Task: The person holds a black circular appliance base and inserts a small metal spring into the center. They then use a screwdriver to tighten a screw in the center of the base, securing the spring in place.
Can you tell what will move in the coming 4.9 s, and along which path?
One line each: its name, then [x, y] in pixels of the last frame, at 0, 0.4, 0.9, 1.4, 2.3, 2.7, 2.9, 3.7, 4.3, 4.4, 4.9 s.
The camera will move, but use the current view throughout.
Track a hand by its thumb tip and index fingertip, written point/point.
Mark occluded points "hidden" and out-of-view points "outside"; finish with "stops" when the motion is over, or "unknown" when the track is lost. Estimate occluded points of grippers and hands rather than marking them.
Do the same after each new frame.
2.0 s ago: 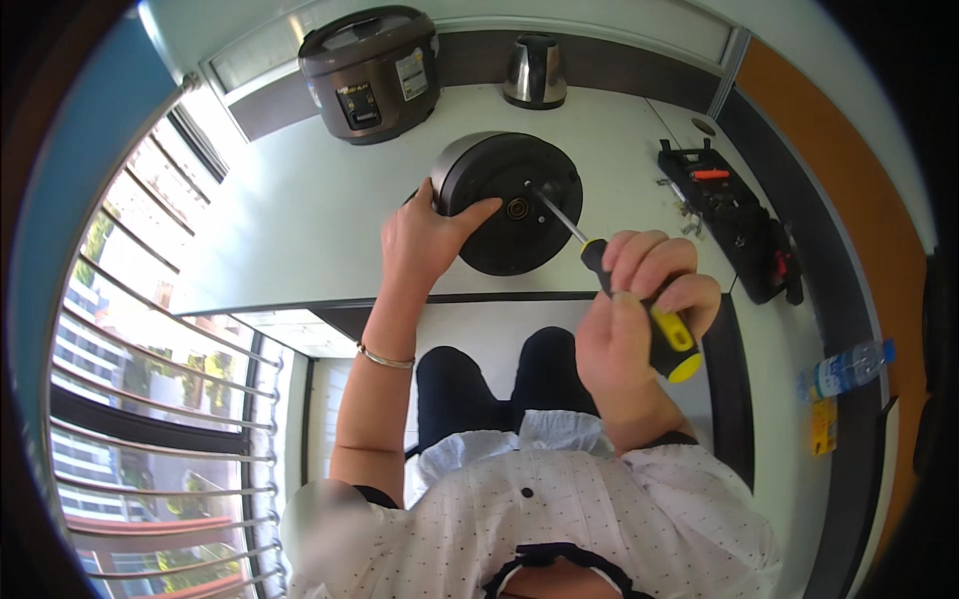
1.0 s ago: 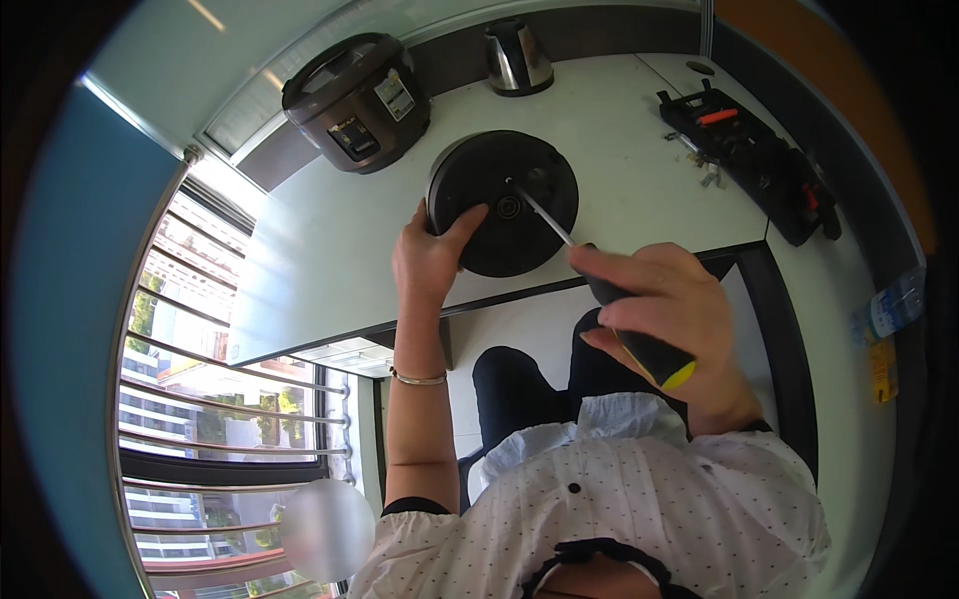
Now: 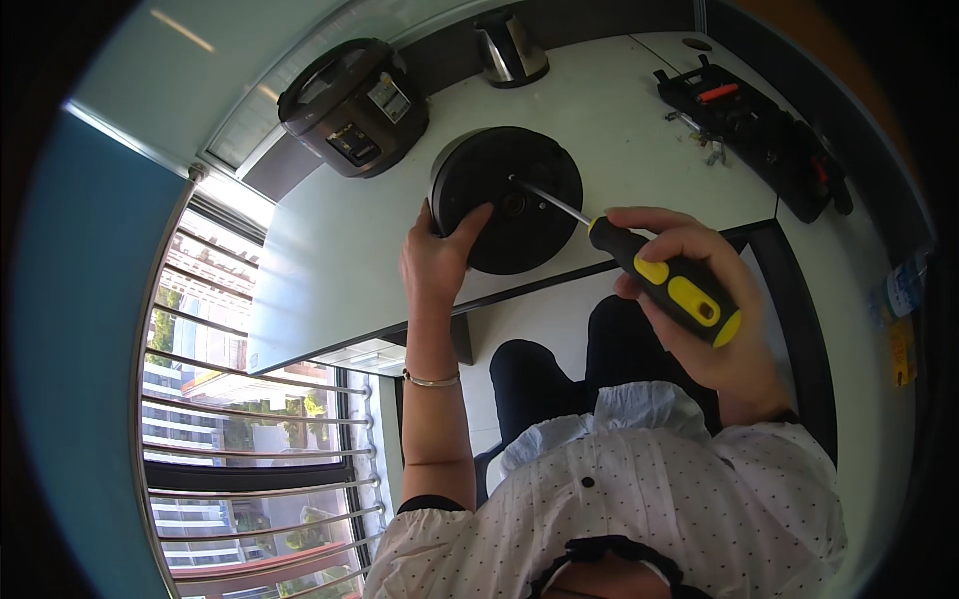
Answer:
steel kettle with round black base: [506, 199] [510, 199] [508, 198] [507, 198] [507, 197] [505, 197] [508, 197] [505, 192] [503, 189] [501, 188] [485, 181]
black and yellow screwdriver: [644, 262] [650, 264] [633, 274] [642, 267] [634, 266] [635, 267] [632, 270] [632, 246] [657, 214] [654, 213] [682, 236]
left hand: [484, 207]/[459, 208] [488, 207]/[457, 205] [484, 205]/[459, 207] [486, 207]/[458, 207] [483, 204]/[459, 210] [482, 204]/[459, 212] [484, 205]/[457, 210] [480, 200]/[462, 215] [478, 195]/[459, 214] [479, 193]/[460, 213] [457, 189]/[456, 208]
right hand: [630, 315]/[648, 254] [621, 281]/[644, 241] [606, 288]/[637, 250] [613, 288]/[626, 245] [596, 275]/[620, 228] [600, 277]/[602, 237] [602, 275]/[609, 239] [578, 242]/[597, 207] [606, 214]/[635, 185] [604, 215]/[631, 182] [632, 239]/[647, 215]

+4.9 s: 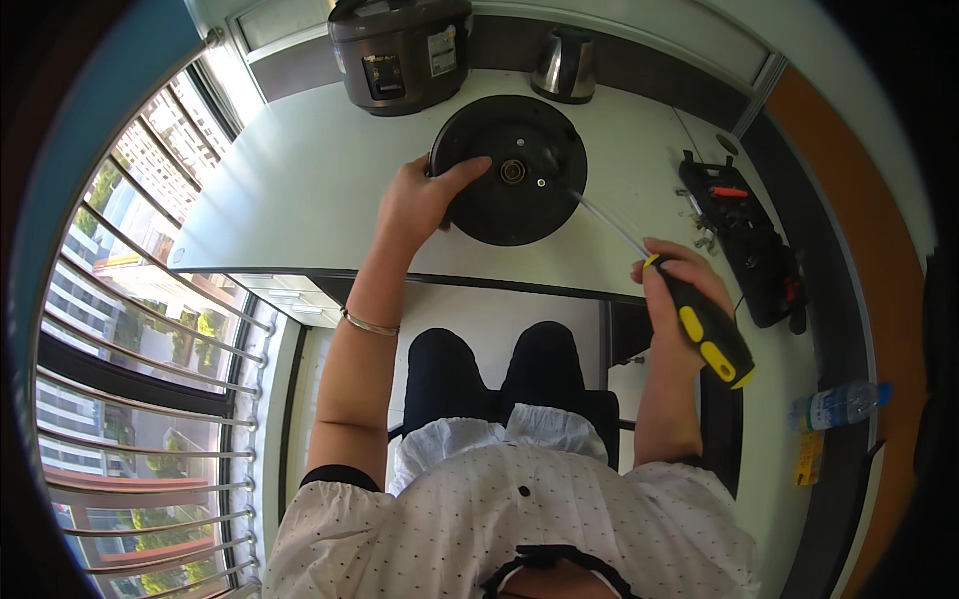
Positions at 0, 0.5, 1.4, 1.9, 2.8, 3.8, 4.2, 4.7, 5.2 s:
steel kettle with round black base: [508, 169] [509, 171] [513, 176] [521, 178] [478, 181] [490, 188] [475, 177] [490, 151] [510, 146]
black and yellow screwdriver: [682, 295] [646, 303] [625, 307] [617, 311] [678, 281] [670, 262] [620, 225] [603, 207] [612, 208]
left hand: [483, 164]/[463, 182] [484, 166]/[460, 187] [492, 171]/[464, 187] [500, 176]/[462, 180] [461, 177]/[447, 175] [463, 186]/[444, 179] [453, 176]/[437, 165] [471, 145]/[453, 135] [488, 139]/[468, 134]
right hand: [637, 280]/[661, 266] [608, 286]/[634, 271] [598, 296]/[607, 276] [582, 284]/[597, 263] [609, 253]/[622, 240] [643, 258]/[649, 237] [597, 233]/[600, 223] [581, 209]/[578, 200] [629, 204]/[621, 187]

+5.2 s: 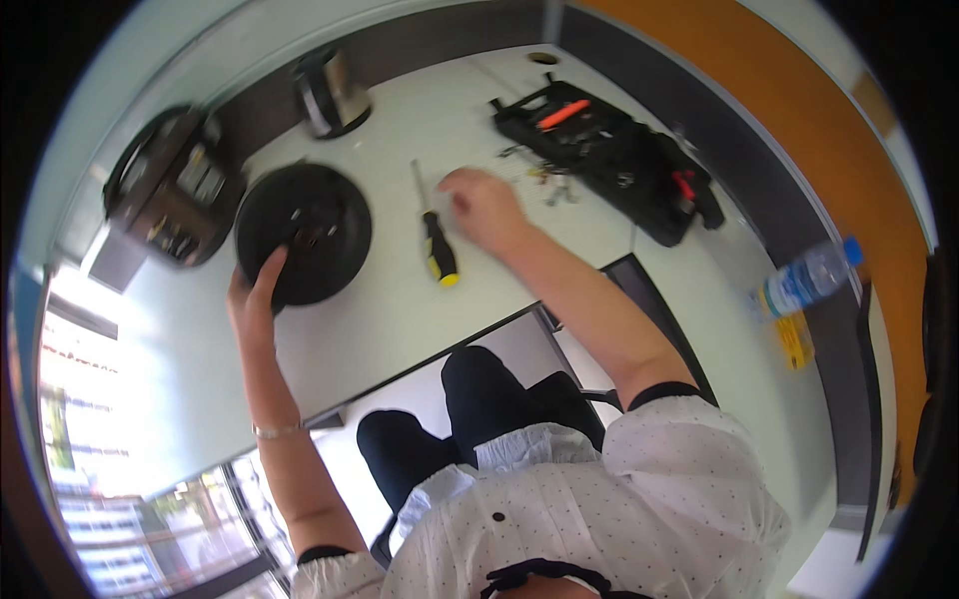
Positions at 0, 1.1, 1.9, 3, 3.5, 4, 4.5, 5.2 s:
steel kettle with round black base: [304, 234] [309, 206] [294, 204] [301, 213] [286, 201] [278, 202] stops
left hand: [275, 251]/[265, 247] [296, 261]/[263, 222] [263, 248]/[249, 232] [305, 243]/[259, 222] [263, 241]/[246, 231] [250, 246]/[245, 237] stops
right hand: [460, 201]/[442, 189] [538, 169]/[537, 165] [524, 169]/[523, 164] [534, 152]/[533, 144] [524, 160]/[528, 154] [516, 165]/[518, 160] [515, 167]/[517, 159] [495, 168]/[495, 161]

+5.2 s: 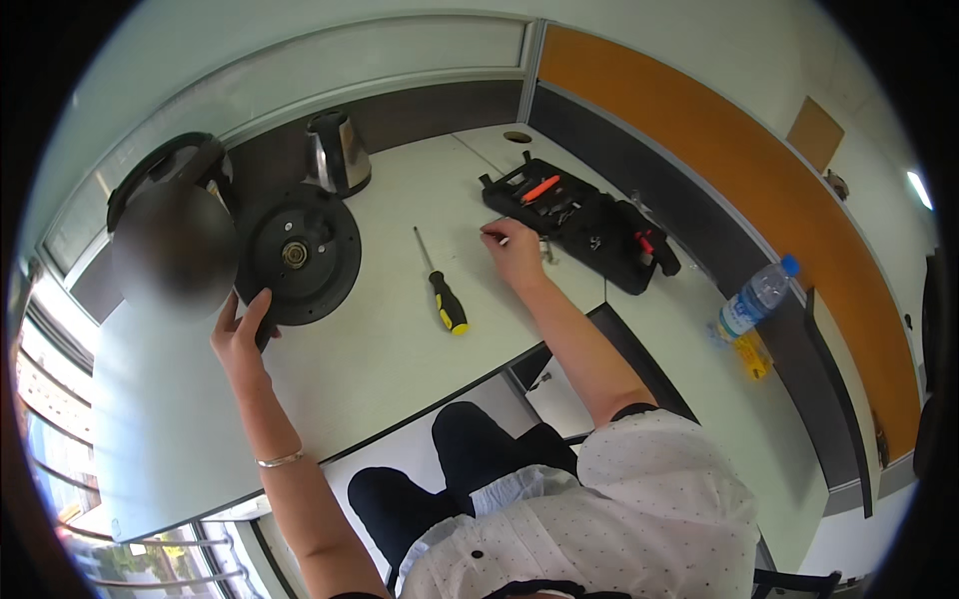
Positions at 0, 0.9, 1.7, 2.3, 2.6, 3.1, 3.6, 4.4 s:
steel kettle with round black base: [297, 255] [299, 249] [300, 249] [297, 253] [297, 253] [298, 252] [316, 256] [323, 297]
small metal screw: [484, 234] [295, 262] hidden hidden hidden hidden [346, 242] hidden
left hand: [266, 290]/[251, 278] [283, 284]/[259, 277] [285, 283]/[261, 275] [283, 283]/[272, 277] [284, 282]/[272, 277] [286, 281]/[271, 275] [298, 288]/[268, 270] [314, 349]/[254, 314]
right hand: [485, 237]/[484, 231] [305, 265]/[299, 259] [312, 268]/[292, 263] [307, 269]/[297, 263] [308, 270]/[298, 263] [309, 269]/[305, 263] [356, 244]/[357, 239] [486, 276]/[486, 273]

